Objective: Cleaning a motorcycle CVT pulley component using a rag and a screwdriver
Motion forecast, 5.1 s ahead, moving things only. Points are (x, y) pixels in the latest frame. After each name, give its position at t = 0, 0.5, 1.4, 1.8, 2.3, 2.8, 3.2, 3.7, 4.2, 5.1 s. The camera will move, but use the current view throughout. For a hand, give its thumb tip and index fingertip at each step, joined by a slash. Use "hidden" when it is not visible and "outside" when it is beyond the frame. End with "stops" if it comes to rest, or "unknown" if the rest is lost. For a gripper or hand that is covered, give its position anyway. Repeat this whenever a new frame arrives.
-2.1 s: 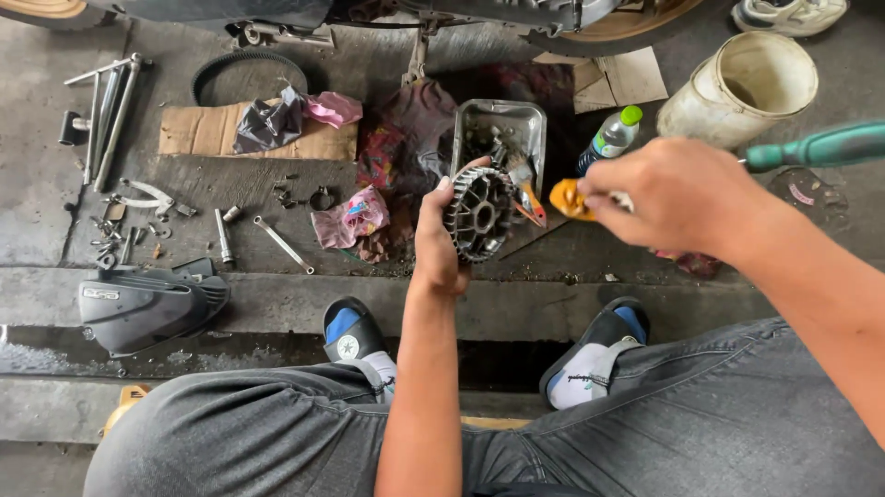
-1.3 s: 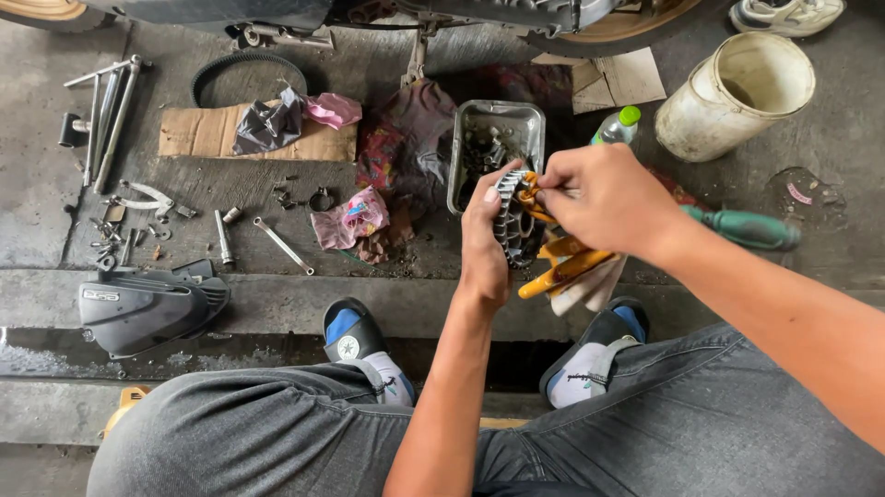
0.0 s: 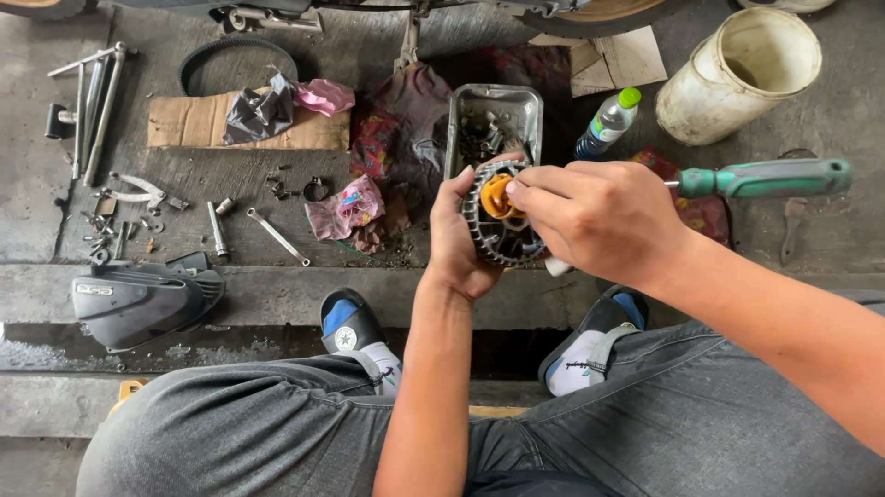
round finned metal CVT pulley: (503, 217) (510, 208) (525, 235) (447, 184) (475, 189) (488, 190) (473, 184) (477, 174) (492, 185) (418, 182)
orange and white glove used as a rag: (509, 204) (522, 224) (573, 161) (570, 250) (495, 224) (525, 278) (522, 271) (519, 265) (495, 231) (543, 226)
green-handled screwdriver: (701, 182) (701, 176) (707, 168) (786, 172) (698, 210) (672, 247) (662, 212) (663, 199) (654, 214) (708, 205)
left hand: (469, 174)/(518, 156) (479, 173)/(508, 157) (522, 180)/(550, 181) (403, 174)/(426, 123) (436, 202)/(470, 129) (482, 210)/(487, 148) (448, 192)/(467, 134) (461, 179)/(475, 119) (477, 179)/(489, 136) (358, 191)/(374, 126)
right hand: (534, 200)/(519, 187) (538, 205)/(534, 205) (559, 206)/(547, 202) (595, 183)/(591, 177) (525, 235)/(514, 227) (522, 239)/(507, 239) (526, 246)/(529, 239) (512, 221)/(522, 211) (512, 236)/(525, 229) (553, 203)/(549, 202)

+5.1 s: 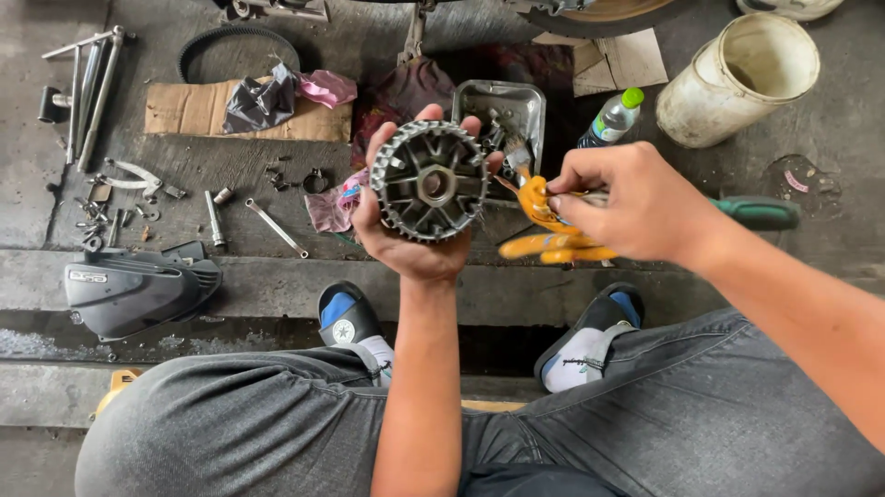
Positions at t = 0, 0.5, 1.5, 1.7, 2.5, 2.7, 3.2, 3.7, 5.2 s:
round finned metal CVT pulley: (430, 181) (473, 191) (495, 187) (499, 187) (484, 193) (491, 194) (498, 191) (514, 199) (503, 204)
orange and white glove used as a rag: (553, 228) (537, 263) (536, 279) (526, 277) (535, 262) (524, 254) (555, 274) (577, 246) (574, 197)
green-handled screwdriver: (719, 211) (692, 244) (675, 237) (690, 211) (702, 225) (681, 242) (701, 210) (721, 179) (766, 132)
left hand: (370, 187)/(387, 122) (425, 214)/(441, 136) (497, 206)/(485, 137) (490, 194)/(493, 134) (445, 201)/(462, 134) (464, 211)/(475, 140) (473, 200)/(487, 134) (491, 201)/(507, 146) (464, 174)/(502, 144)
right hand: (564, 205)/(560, 205) (549, 243)/(543, 231) (525, 231)/(528, 217) (537, 250)/(532, 235) (540, 209)/(530, 201) (534, 222)/(542, 221) (525, 200)/(531, 202) (546, 210)/(560, 217) (568, 176)/(587, 177)

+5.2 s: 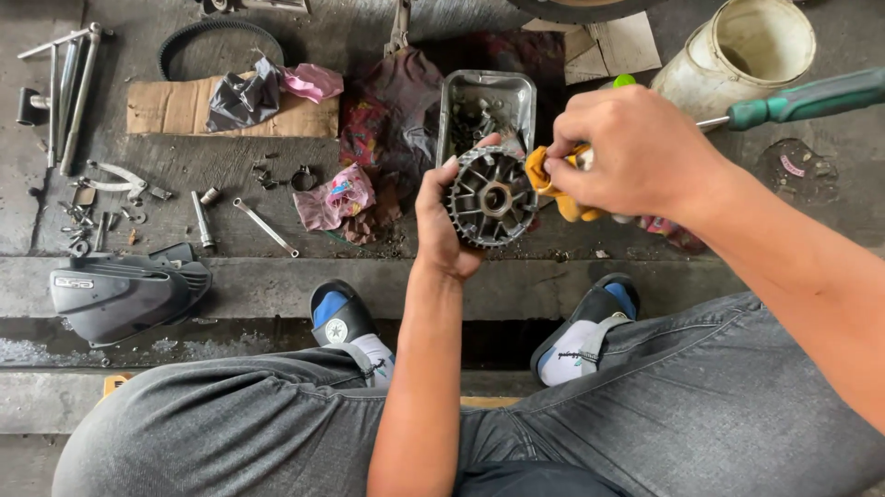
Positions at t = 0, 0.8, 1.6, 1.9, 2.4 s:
round finned metal CVT pulley: (491, 196) (498, 189) (515, 197) (518, 184) (484, 183)
orange and white glove used as a rag: (560, 186) (558, 196) (538, 236) (558, 246) (554, 216)
green-handled screwdriver: (750, 115) (718, 171) (697, 156) (761, 203) (731, 177)
left hand: (450, 167)/(488, 135) (452, 170)/(483, 131) (492, 161)/(523, 141) (508, 181)/(523, 140) (440, 173)/(482, 132)
right hand: (553, 165)/(573, 166) (553, 126)/(567, 136) (544, 179)/(542, 186) (523, 177)/(542, 169) (551, 167)/(537, 156)

